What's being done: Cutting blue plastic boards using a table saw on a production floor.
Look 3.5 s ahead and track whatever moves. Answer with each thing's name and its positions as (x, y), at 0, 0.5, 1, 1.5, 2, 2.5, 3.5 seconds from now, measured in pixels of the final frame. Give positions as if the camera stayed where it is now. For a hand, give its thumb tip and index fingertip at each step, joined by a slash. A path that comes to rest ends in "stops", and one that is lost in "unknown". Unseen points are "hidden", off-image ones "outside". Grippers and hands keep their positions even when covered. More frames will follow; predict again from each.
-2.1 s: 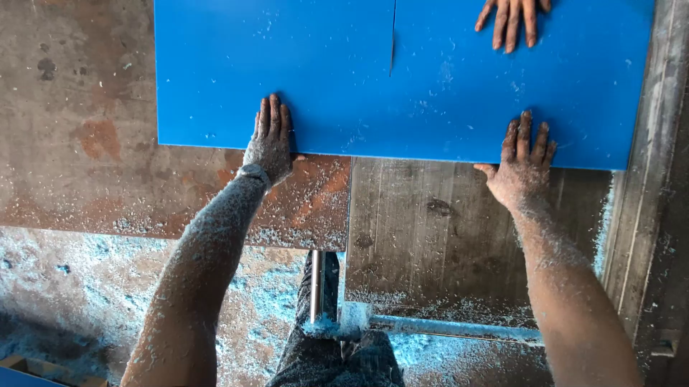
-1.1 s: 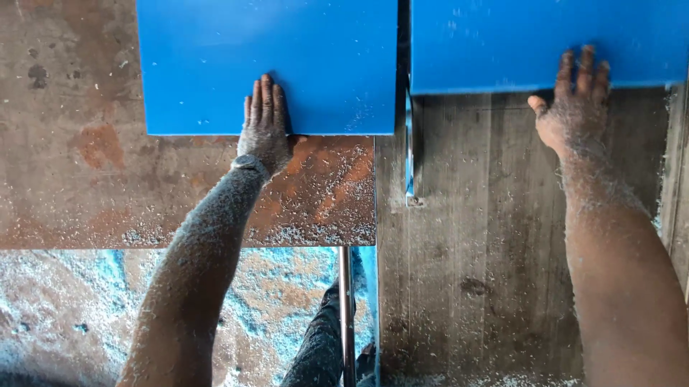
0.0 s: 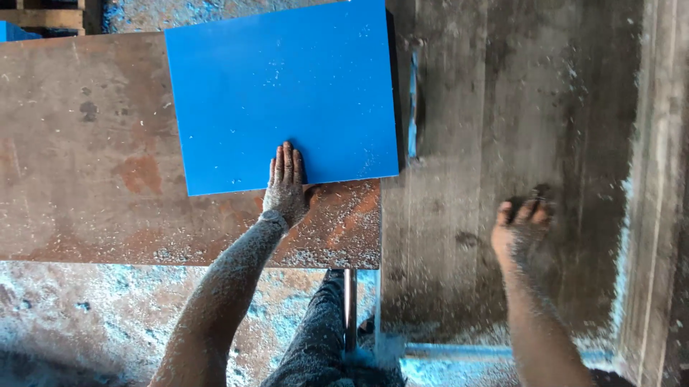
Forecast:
blue plastic board: (284, 99) (287, 145) (286, 194) (317, 215) (435, 221) (435, 221) (499, 232)
rusty sliding saw table: (172, 151) (170, 188) (182, 237) stops
left hand: (320, 186)/(293, 150) (317, 220)/(293, 190) (248, 244)/(220, 229) (257, 255)/(211, 251) (363, 264)/(323, 245) (374, 264)/(334, 245) (414, 260)/(373, 242)
right hand: (504, 206)/(535, 195) (402, 242)/(421, 225) (369, 269)/(395, 251) (405, 301)/(425, 284) (525, 308)/(537, 302) (604, 187)/(630, 181) (577, 314)/(569, 338)

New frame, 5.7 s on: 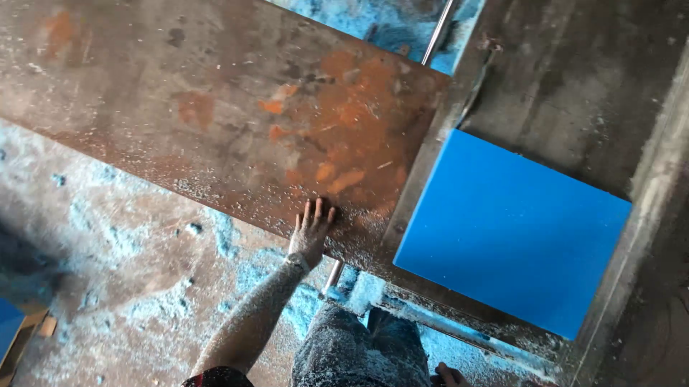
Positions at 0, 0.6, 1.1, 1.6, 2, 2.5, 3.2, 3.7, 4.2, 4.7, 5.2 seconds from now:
blue plastic board: (512, 231) (512, 231) (512, 231) (505, 309) (512, 302) (521, 289) (531, 284) (548, 282) (558, 266) (578, 240) (607, 204)
rusty sliding saw table: (215, 108) (210, 39) (323, 98) stops
left hand: (322, 239)/(333, 208) (353, 146)/(360, 122) (367, 274)/(364, 257) (458, 378)/(474, 333) (461, 366)/(477, 323) (465, 349)/(482, 306) (470, 340)/(486, 298) (476, 332)/(493, 289) (474, 315)/(498, 271) (484, 296)/(509, 244) (501, 262)/(525, 210)

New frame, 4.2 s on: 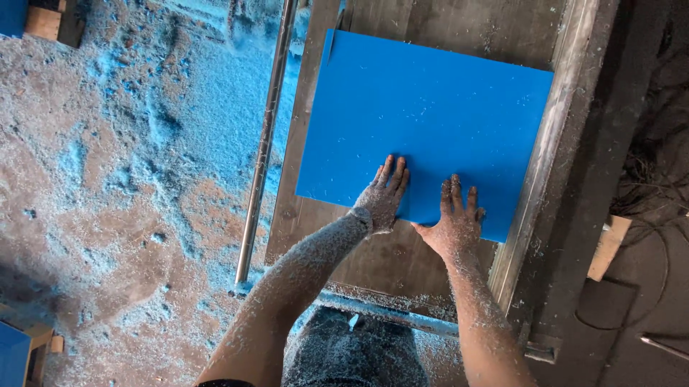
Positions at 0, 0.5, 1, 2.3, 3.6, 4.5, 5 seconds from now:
blue plastic board: (422, 133) (427, 99) (434, 48) outside outside stops
left hand: (395, 220)/(404, 169) (400, 199)/(409, 139) (408, 162)/(415, 100) (430, 84)/(444, 5) (220, 331)/(223, 315) (156, 298)/(158, 284) (137, 215)/(147, 209)
right hand: (413, 222)/(445, 182) (418, 196)/(450, 153) (426, 160)/(459, 111) (448, 140)/(474, 112) (393, 248)/(421, 236) (360, 288)/(387, 288) unknown

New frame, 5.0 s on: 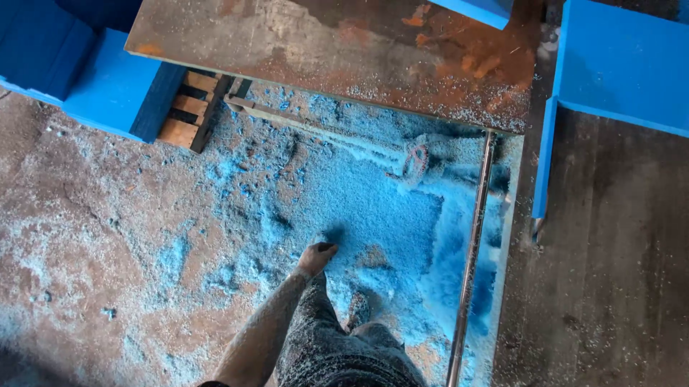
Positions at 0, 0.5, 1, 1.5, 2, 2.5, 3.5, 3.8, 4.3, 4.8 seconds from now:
blue plastic board: (474, 9) (474, 9) (474, 9) (474, 9) (474, 9) (316, 200) (396, 229) (429, 229) (470, 239) (412, 257)
rusty sliding saw table: (334, 45) (334, 45) (340, 96) (334, 125) (319, 186) (300, 227) stops
left hand: (337, 248)/(334, 248) (344, 177)/(346, 184) (322, 194)/(328, 195) (305, 204)/(303, 215) (270, 256)/(228, 277) (202, 195)/(174, 192) (252, 199)/(225, 196) (288, 207)/(257, 204) (313, 216)/(283, 207) (318, 210)/(297, 205)

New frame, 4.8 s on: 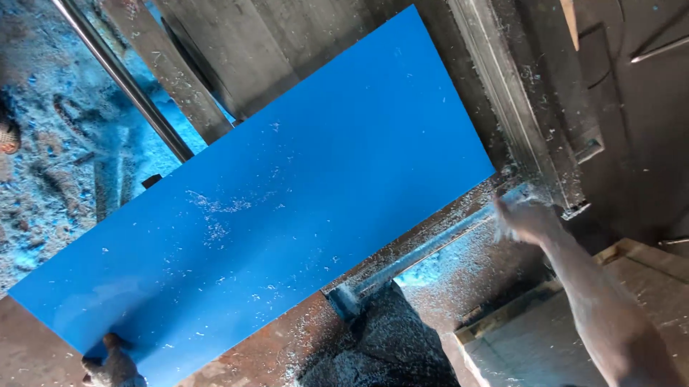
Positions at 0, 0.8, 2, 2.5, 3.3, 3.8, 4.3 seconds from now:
blue plastic board: (264, 215) (275, 225) (254, 240) (258, 239) (258, 234) (261, 219) (257, 213)
left hand: (116, 320)/(93, 334) (141, 313)/(104, 334) (262, 301)/(210, 288) (264, 297)/(223, 281) (257, 296)/(216, 280) (251, 288)/(209, 273) (247, 285)/(205, 271)
right hand: (495, 203)/(503, 224) (497, 182)/(495, 192) (419, 218)/(433, 173) (414, 206)/(415, 170) (408, 202)/(411, 166) (403, 195)/(407, 158) (401, 191)/(405, 154)

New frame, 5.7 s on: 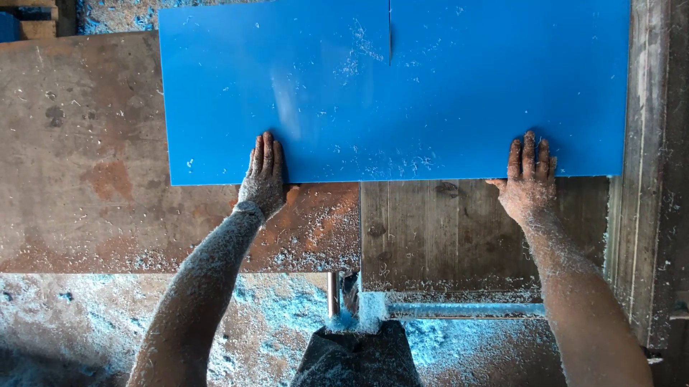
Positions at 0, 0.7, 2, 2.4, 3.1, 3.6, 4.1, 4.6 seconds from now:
blue plastic board: (393, 88) (389, 71) (240, 27) (225, 4) outside outside (202, 100) (240, 108)
cut blue plastic panel: hidden hidden (500, 19) outside outside outside outside hidden
left hand: (301, 184)/(274, 143) (296, 160)/(267, 118) (258, 99)/(227, 56) (243, 82)/(209, 39) outside outside (182, 58)/outside (167, 204)/(152, 190)
right hand: (488, 181)/(515, 142) (487, 154)/(516, 115) (482, 71)/(511, 24) (511, 47)/(529, 16) unknown

